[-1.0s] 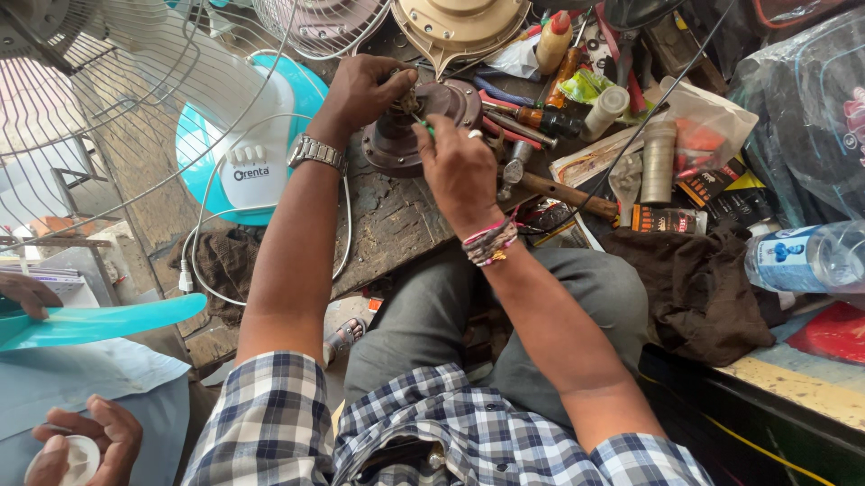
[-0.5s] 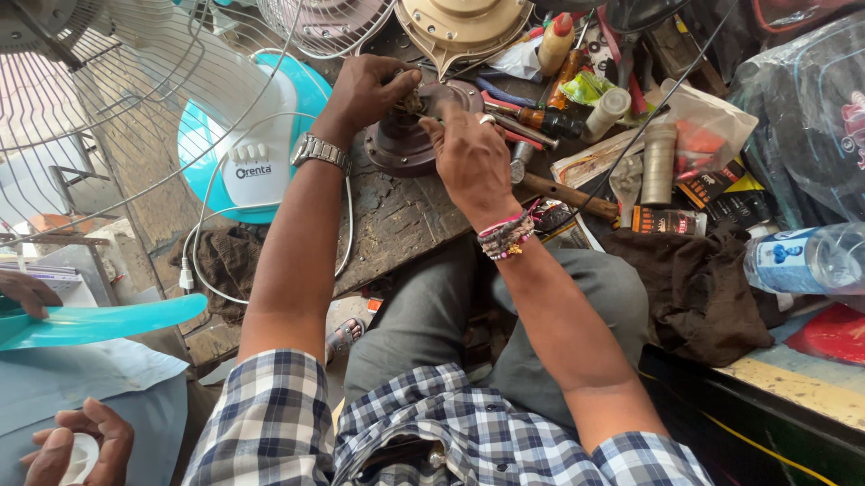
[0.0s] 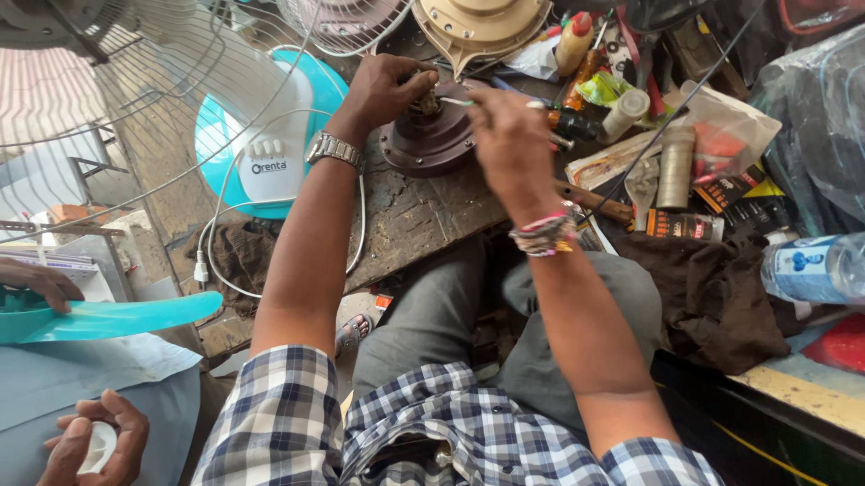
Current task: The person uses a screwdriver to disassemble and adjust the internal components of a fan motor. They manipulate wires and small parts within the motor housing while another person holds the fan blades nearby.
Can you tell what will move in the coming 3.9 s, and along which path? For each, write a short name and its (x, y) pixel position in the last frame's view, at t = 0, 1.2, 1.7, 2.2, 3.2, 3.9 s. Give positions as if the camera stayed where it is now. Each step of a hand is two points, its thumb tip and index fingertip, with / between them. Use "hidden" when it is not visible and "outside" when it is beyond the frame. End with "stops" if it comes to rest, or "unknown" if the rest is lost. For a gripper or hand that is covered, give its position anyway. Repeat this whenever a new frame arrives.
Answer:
small green-handled screwdriver: (469, 104) (445, 114) (438, 112) (444, 115) (456, 119) (441, 119)
left hand: (434, 76)/(431, 70) (420, 68)/(412, 70) (422, 68)/(414, 75) (426, 69)/(418, 77) stops
right hand: (471, 108)/(475, 97) (441, 120)/(447, 104) (434, 129)/(431, 107) (434, 120)/(435, 107) (445, 110)/(453, 112) (435, 122)/(450, 118)

